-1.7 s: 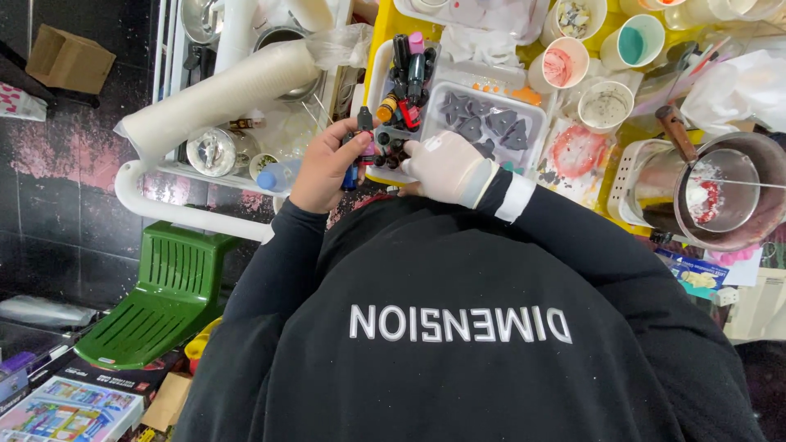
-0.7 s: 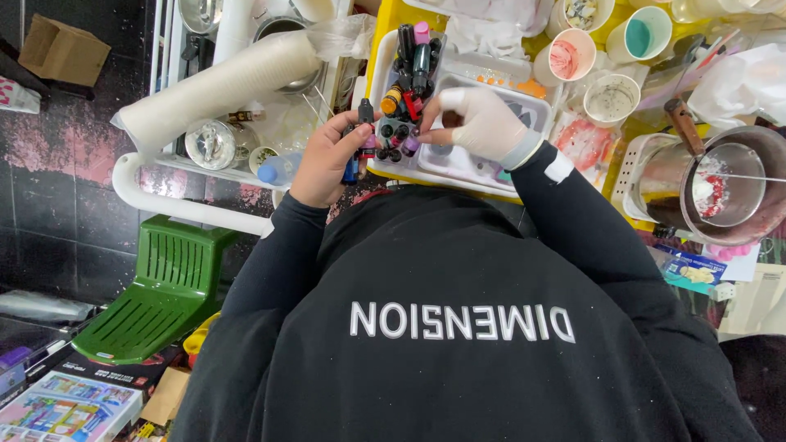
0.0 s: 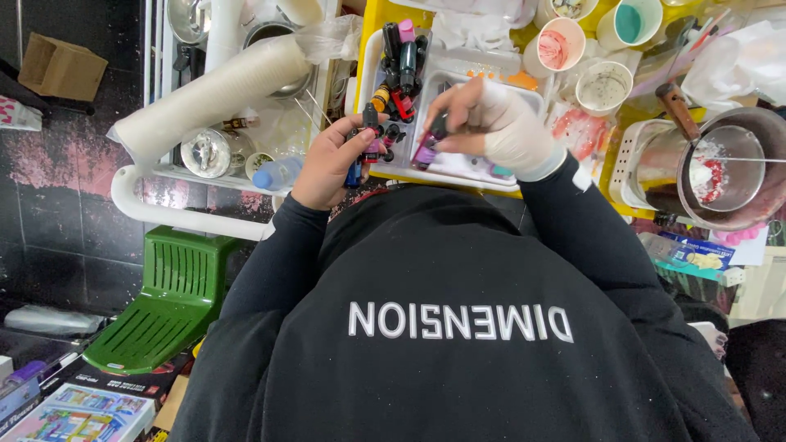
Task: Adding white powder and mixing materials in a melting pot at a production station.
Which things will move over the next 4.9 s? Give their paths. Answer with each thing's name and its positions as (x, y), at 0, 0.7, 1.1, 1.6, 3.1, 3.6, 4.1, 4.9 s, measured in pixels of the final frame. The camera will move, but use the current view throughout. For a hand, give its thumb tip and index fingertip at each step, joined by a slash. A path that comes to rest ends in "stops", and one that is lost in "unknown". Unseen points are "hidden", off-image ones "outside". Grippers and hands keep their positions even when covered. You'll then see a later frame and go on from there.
bunch of pink and blue dye bottles: (365, 145) (350, 139) (351, 140) (349, 141) (348, 148) (335, 144) (333, 151) (339, 150)
magenta dye bottle: hidden hidden hidden (396, 139) (372, 147) (352, 145) (351, 151) (356, 152)
left hand: (370, 131)/(380, 119) (350, 124)/(362, 113) (349, 124)/(362, 113) (347, 125)/(359, 114) (370, 152)/(365, 140) (352, 146)/(346, 128) (347, 151)/(339, 133) (354, 153)/(350, 135)
right hand: (445, 152)/(460, 129) (406, 158)/(402, 151) (395, 155)/(393, 141) (403, 131)/(401, 118) (386, 152)/(389, 142) (385, 168)/(392, 155) (376, 182)/(392, 162) (381, 172)/(383, 163)

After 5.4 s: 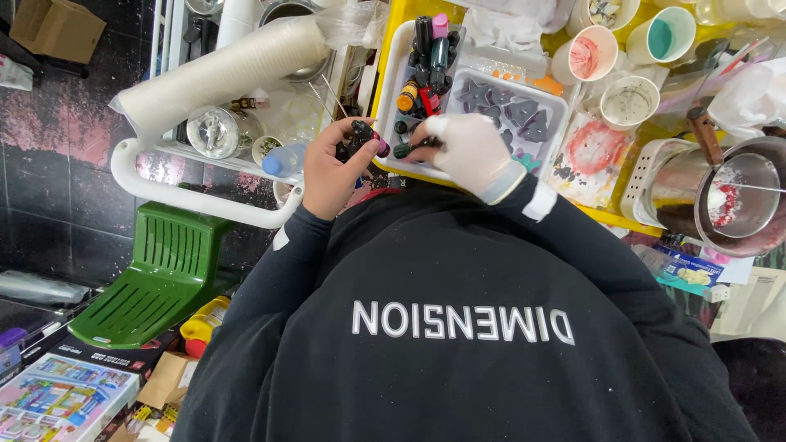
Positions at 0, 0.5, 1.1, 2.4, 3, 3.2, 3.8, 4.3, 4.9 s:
bunch of pink and blue dye bottles: (360, 140) (370, 142) hidden (396, 137) hidden hidden hidden hidden hidden
red dye bottle: (427, 99) (427, 99) (427, 99) (449, 107) (491, 129) (505, 138) (488, 154) (443, 149) (423, 154)
left hand: (375, 144)/(372, 125) (385, 145)/(378, 116) (405, 158)/(412, 137) (389, 123)/(391, 115) (423, 154)/(437, 133) (425, 157)/(449, 136) (441, 163)/(445, 119) (415, 130)/(442, 124) (399, 134)/(430, 120)
right hand: (410, 159)/(417, 143) (421, 140)/(433, 126) (433, 131)/(449, 127) (443, 121)/(451, 121) (485, 137)/(482, 143) (500, 143)/(478, 148) (474, 178)/(481, 157) (460, 133)/(475, 123) (436, 88)/(456, 63)

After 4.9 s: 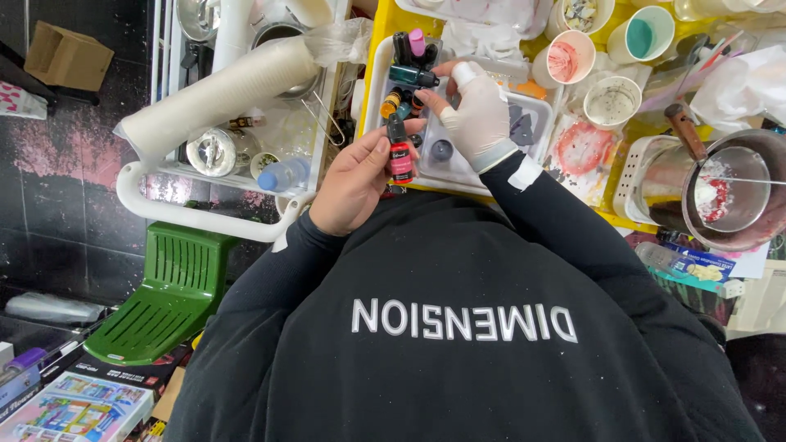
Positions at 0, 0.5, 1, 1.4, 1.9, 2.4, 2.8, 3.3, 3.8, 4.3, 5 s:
red dye bottle: (399, 155) (363, 138) (362, 114) (361, 126) (342, 164) (348, 128) (365, 109) (336, 102) (340, 97) (348, 104) (376, 131)
dark teal dye bottle: (410, 76) (411, 77) (478, 80) (449, 135) (429, 147) (432, 147) (437, 108) (455, 85) (475, 103) (467, 117) (423, 125)
yellow dye bottle: (391, 104) (391, 104) (391, 104) (391, 104) (391, 104) (391, 104) (386, 105) (370, 98) (375, 112) (367, 108) (392, 148)
orange dye bottle: hidden hidden hidden hidden hidden hidden hidden (427, 94) (461, 99) (449, 116) (410, 139)
left hand: (382, 139)/(413, 125) (345, 123)/(377, 110) (393, 124)/(368, 112) (394, 138)/(369, 124) (370, 162)/(351, 159) (370, 133)/(359, 119) (380, 114)/(375, 103) (354, 95)/(343, 94) (360, 102)/(351, 98) (363, 107)/(363, 95) (397, 132)/(403, 123)
right hand: (421, 96)/(440, 71) (422, 88)/(434, 82) (502, 75)/(499, 68) (426, 146)/(427, 126) (409, 162)/(406, 142) (425, 159)/(400, 130) (412, 117)/(416, 86) (433, 89)/(436, 76) (490, 70)/(470, 73) (466, 99)/(444, 86) (409, 130)/(404, 108)

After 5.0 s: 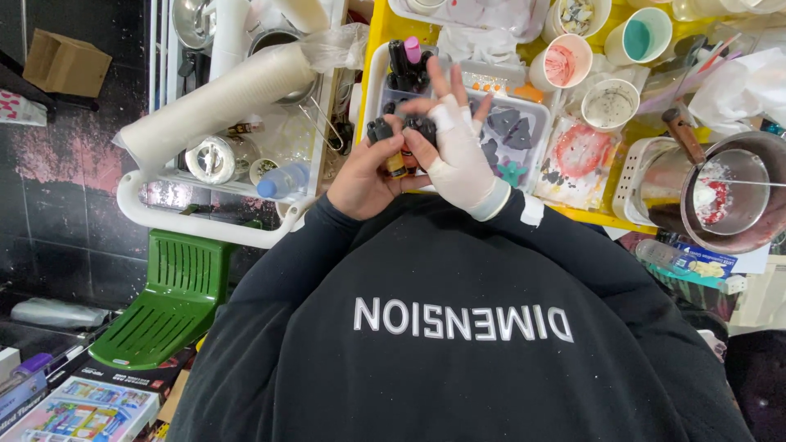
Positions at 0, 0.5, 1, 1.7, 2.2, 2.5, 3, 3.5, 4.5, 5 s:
red dye bottle: (376, 138) (336, 151) (326, 159) (332, 159) stops
dark teal dye bottle: (425, 133) (380, 140) (365, 141) stops
yellow dye bottle: (392, 153) (352, 154) (343, 157) (347, 156) stops
orange dye bottle: (410, 145) (365, 144) (352, 141) (355, 141) (358, 142) (357, 139) (358, 138) (357, 139) (351, 137) (353, 134)
turquoise dye bottle: (402, 121) (404, 123) (422, 111) hidden hidden hidden hidden hidden hidden hidden
left hand: (398, 138)/(403, 128) (352, 135)/(371, 94) (337, 142)/(356, 100) (341, 140)/(359, 101) stops
right hand: (409, 135)/(404, 114) (416, 114)/(409, 99) (425, 128)/(424, 107) (404, 128)/(415, 113) (414, 133)/(419, 119) (408, 134)/(415, 113) (416, 137)/(418, 118) (424, 107)/(431, 97) (411, 110)/(404, 98) (419, 131)/(418, 114)

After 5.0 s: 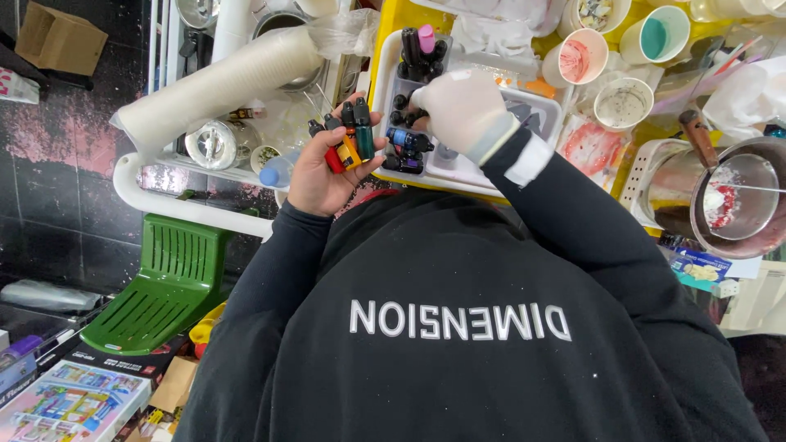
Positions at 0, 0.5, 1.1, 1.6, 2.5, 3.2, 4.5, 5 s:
red dye bottle: (329, 152) (328, 154) (331, 151) (335, 135) hidden hidden (419, 121) (419, 121)
dark teal dye bottle: (364, 135) (361, 137) (366, 134) (364, 117) hidden hidden hidden hidden
yellow dye bottle: (345, 147) (344, 149) (347, 146) (352, 130) hidden hidden (424, 108) (424, 108)
orange dye bottle: (350, 128) (348, 129) (352, 126) hidden hidden hidden (425, 92) (425, 92)
left hand: (341, 132)/(356, 95) (339, 132)/(354, 96) (343, 130)/(358, 93) (348, 114)/(350, 75) (409, 147)/(435, 116) (423, 145)/(432, 81) (399, 88)/(393, 57) (409, 83)/(411, 45)
right hand: (417, 127)/(417, 109) (416, 108)/(423, 89) (408, 130)/(408, 111) (416, 122)/(407, 105) (448, 108)/(453, 81) (437, 133)/(440, 89) (418, 86)/(421, 49) (432, 70)/(437, 38)

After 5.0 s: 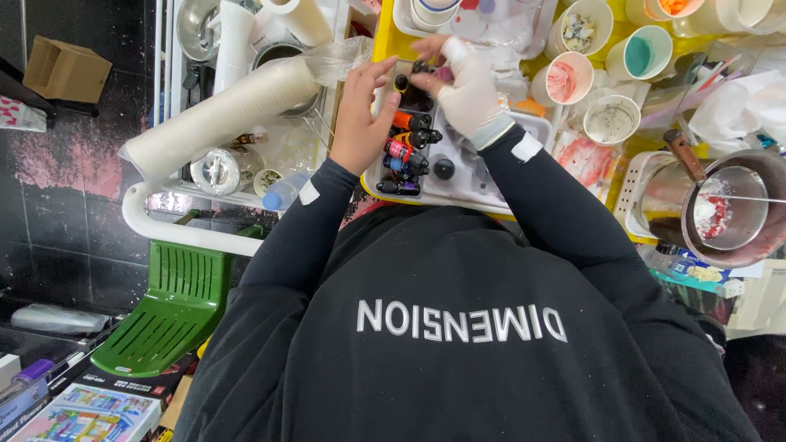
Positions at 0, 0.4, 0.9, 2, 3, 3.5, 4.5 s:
black dye bottle: (421, 69) (438, 55) (410, 106) hidden hidden hidden (387, 46)
left hand: (395, 97)/(393, 60) (396, 91)/(394, 62) (396, 97)/(404, 70) (391, 61)/(390, 57) (390, 69)/(391, 62) (388, 59)/(383, 58) (404, 56)/(376, 51)
right hand: (416, 82)/(418, 51) (461, 56)/(462, 21) (432, 136)/(443, 120) (438, 85)/(445, 82) (443, 84)/(449, 81) (450, 99)/(455, 98) (438, 82)/(441, 76)

